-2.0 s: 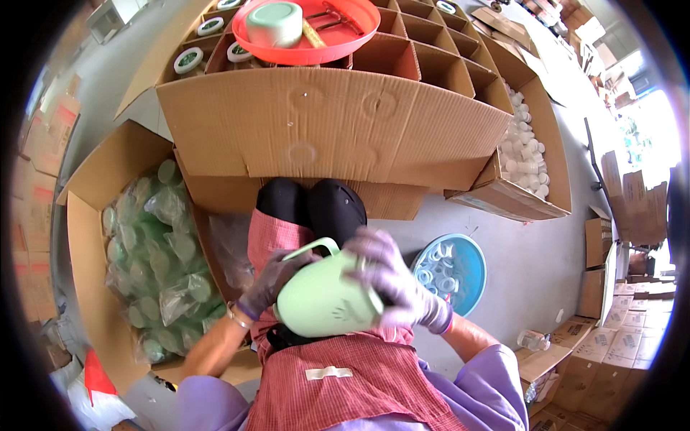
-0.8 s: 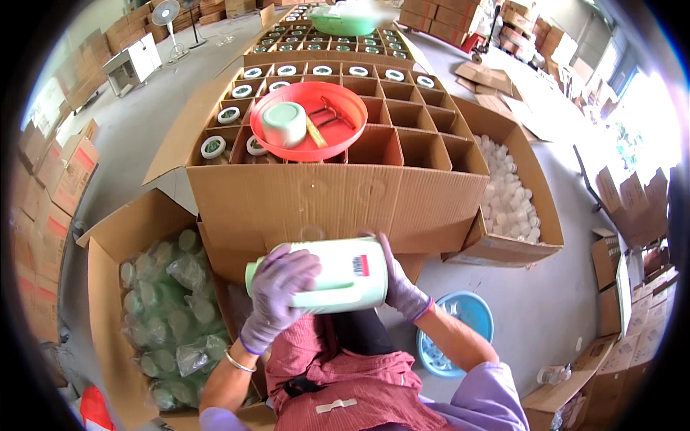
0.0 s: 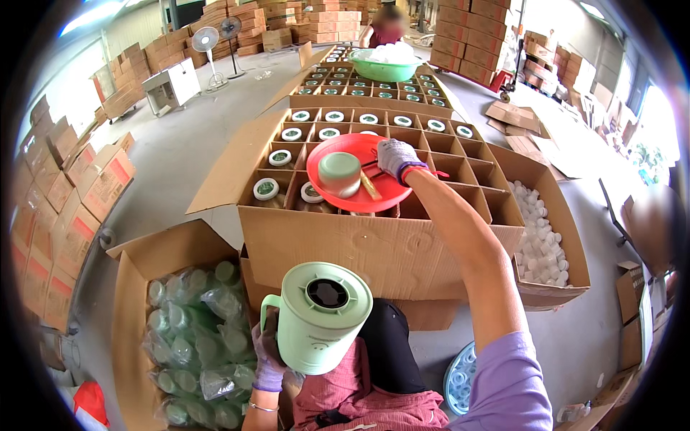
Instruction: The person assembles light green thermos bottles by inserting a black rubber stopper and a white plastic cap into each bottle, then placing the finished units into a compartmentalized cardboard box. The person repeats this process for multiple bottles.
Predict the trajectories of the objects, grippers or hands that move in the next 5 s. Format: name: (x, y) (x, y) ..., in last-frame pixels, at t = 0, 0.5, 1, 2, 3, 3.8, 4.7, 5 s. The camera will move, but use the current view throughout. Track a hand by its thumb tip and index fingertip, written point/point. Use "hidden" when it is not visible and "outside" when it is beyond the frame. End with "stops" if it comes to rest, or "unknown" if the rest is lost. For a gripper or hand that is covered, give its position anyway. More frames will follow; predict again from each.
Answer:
light green thermos bottle: (320, 319) (344, 336) (363, 346) (304, 328) (299, 330) (323, 317) (267, 296) (292, 316)
red two-pronged wrench: (379, 165) (393, 296) (395, 312) (364, 159) (372, 170) stops
light green cup lid: (339, 173) (339, 173) (339, 173) (339, 173) (339, 173) (339, 173) (303, 263) (350, 282)
white plastic stopper cap: hidden hidden hidden hidden (521, 260) (396, 307) hidden hidden
left hand: (264, 312)/(283, 313) (320, 331)/(326, 313) (334, 348)/(333, 333) (291, 356)/(298, 351) (310, 361)/(306, 349) (319, 356)/(327, 346) (271, 339)/(277, 330) (280, 350)/(290, 336)
right hand: (378, 159)/(380, 158) (391, 292)/(376, 283) (391, 329)/(398, 315) (349, 160)/(350, 144) (514, 267)/(518, 259) (392, 305)/(399, 293) (314, 285)/(297, 225) (351, 273)/(330, 270)

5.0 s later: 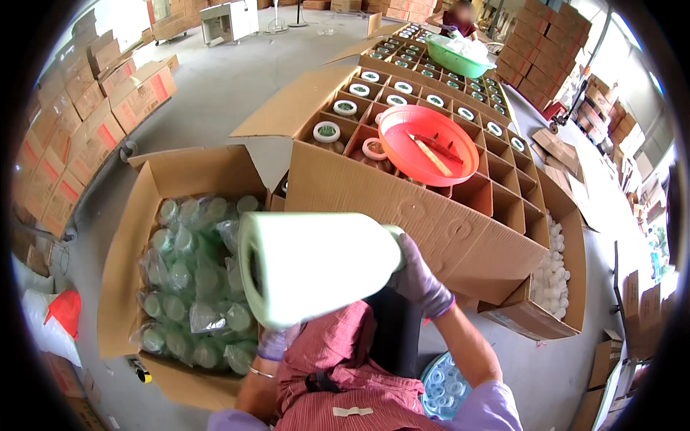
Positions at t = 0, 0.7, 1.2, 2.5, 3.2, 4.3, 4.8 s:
light green thermos bottle: (318, 266) (379, 354) stops
light green cup lid: (392, 248) (363, 300) stops
clear plastic bag: hidden (185, 242) (191, 234) (189, 227) (169, 202) (321, 245) (351, 343)
left hand: (299, 297)/(313, 285) (232, 261)/(228, 249) (173, 232)/(176, 227) (197, 237)/(182, 211) (162, 186)/(165, 183) (297, 265)/(298, 255) (300, 391)/(309, 382)
right hand: (400, 239)/(377, 230) (410, 297)/(402, 283) (405, 282)/(397, 269) (405, 281)/(398, 273) (365, 263)/(360, 251) (373, 256)/(374, 239) (387, 401)/(383, 396)

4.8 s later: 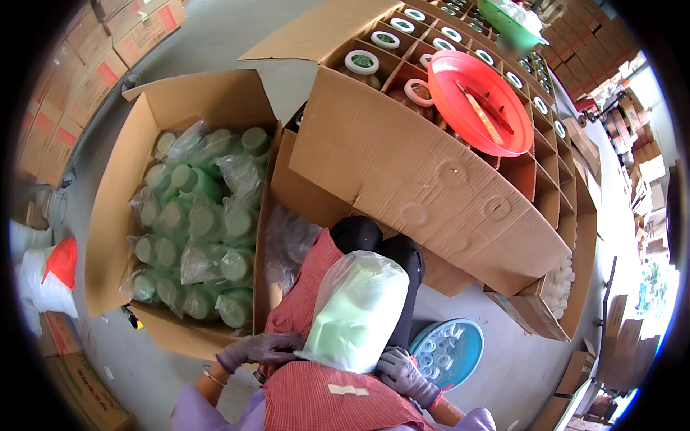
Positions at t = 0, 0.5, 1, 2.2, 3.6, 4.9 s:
light green thermos bottle: (351, 323) (309, 321) (193, 191) (215, 184) stops
light green cup lid: (372, 280) (238, 292) (175, 192) (211, 179) stops
clear plastic bag: (356, 310) (280, 311) (192, 191) (215, 182) stops
left hand: (294, 358)/(304, 348) (273, 336)/(279, 327) (204, 208)/(203, 204) (237, 201)/(231, 194) (263, 207)/(251, 181) (263, 207)/(263, 193)
right hand: (382, 373)/(379, 368) (358, 362)/(350, 353) (323, 257)/(319, 242) (329, 256)/(330, 246) stops

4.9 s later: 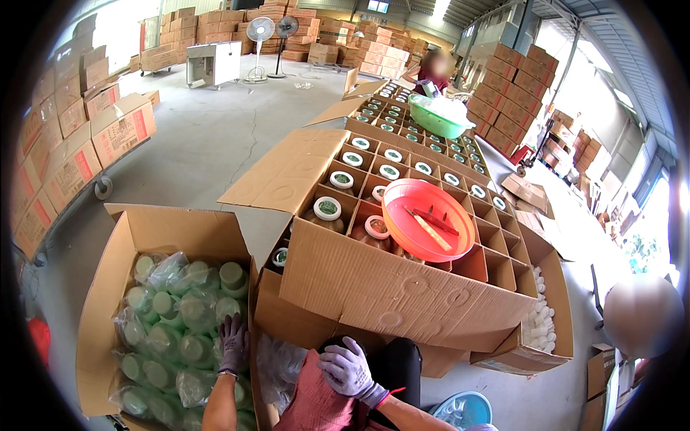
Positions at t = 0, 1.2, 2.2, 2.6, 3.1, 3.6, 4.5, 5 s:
light green thermos bottle: (170, 315) (170, 315) (176, 323) (162, 295) outside (374, 419) (364, 361) (381, 363)
light green cup lid: (164, 303) (164, 303) (166, 312) (166, 259) (366, 402) (473, 241) (436, 200) (436, 200)
small knife with yellowish handle: (430, 231) (430, 231) (430, 231) (430, 231) (430, 231) (430, 231) (428, 198) (417, 328)
left hand: (247, 335)/(245, 322) (237, 343)/(229, 330) (166, 330)/(163, 331) (137, 295)/(133, 274) (355, 385)/(359, 363) (389, 388)/(375, 364) (371, 388)/(349, 337) (385, 390)/(382, 334)
right hand: (325, 374)/(320, 364) (327, 371)/(321, 367) (250, 366)/(241, 341) (230, 333)/(236, 290) (375, 418)/(365, 372) (458, 264)/(489, 239) (426, 218)/(429, 213) (425, 336)/(411, 332)

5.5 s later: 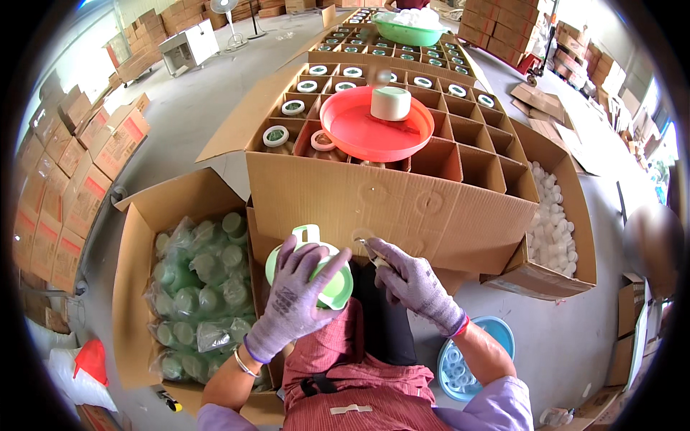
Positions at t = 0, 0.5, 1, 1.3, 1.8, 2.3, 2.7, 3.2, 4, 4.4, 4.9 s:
light green thermos bottle: (308, 272) (301, 283) (302, 269) (341, 256) (335, 257) (291, 240) (287, 218) (290, 223) (277, 231) (303, 271) (357, 267)
small knife with yellowish handle: (377, 260) (377, 263) (391, 250) (385, 254) (379, 258) (363, 265) (353, 269) (347, 330) (313, 292) (381, 119) (386, 129)
left hand: (338, 302)/(345, 251) (333, 288)/(307, 226) (342, 273)/(328, 220) (358, 285)/(333, 218) (343, 282)/(335, 220) (338, 281)/(338, 236) (324, 263)/(329, 242) (322, 281)/(303, 252) (318, 263)/(271, 230) (289, 288)/(262, 229) (309, 316)/(309, 289)
right hand: (380, 271)/(371, 249) (378, 275)/(377, 268) (392, 260)/(387, 252) (386, 265)/(378, 258) (385, 271)/(377, 262) (378, 272)/(380, 256) (359, 280)/(364, 278) (325, 303)/(307, 322) (315, 303)/(320, 300) (375, 121)/(378, 109) (393, 253)/(395, 230)

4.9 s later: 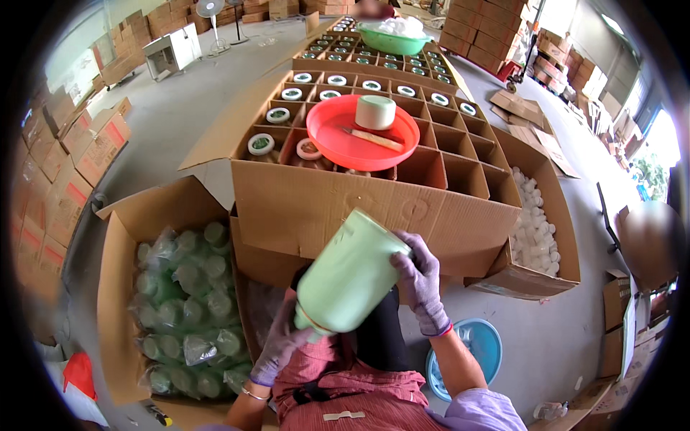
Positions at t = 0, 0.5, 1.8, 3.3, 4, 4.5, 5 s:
light green thermos bottle: (350, 275) (349, 343) (349, 343) (349, 343) (349, 343) (349, 343) (362, 317)
green thermos base with black plug: (379, 230) (347, 312) (338, 255) (397, 282) (390, 243) (454, 193) (444, 184)
left hand: (302, 325)/(300, 298) (287, 289)/(304, 282) (323, 263)/(331, 247) (389, 317)/(414, 315) (400, 270)/(399, 231) (386, 291)/(408, 273) (364, 302)/(370, 291)
right hand: (386, 261)/(386, 238) (395, 305)/(396, 291) (346, 284)/(346, 250) (403, 281)/(385, 258) (383, 264)/(396, 219) (458, 193)/(463, 176) (464, 111)/(469, 111)

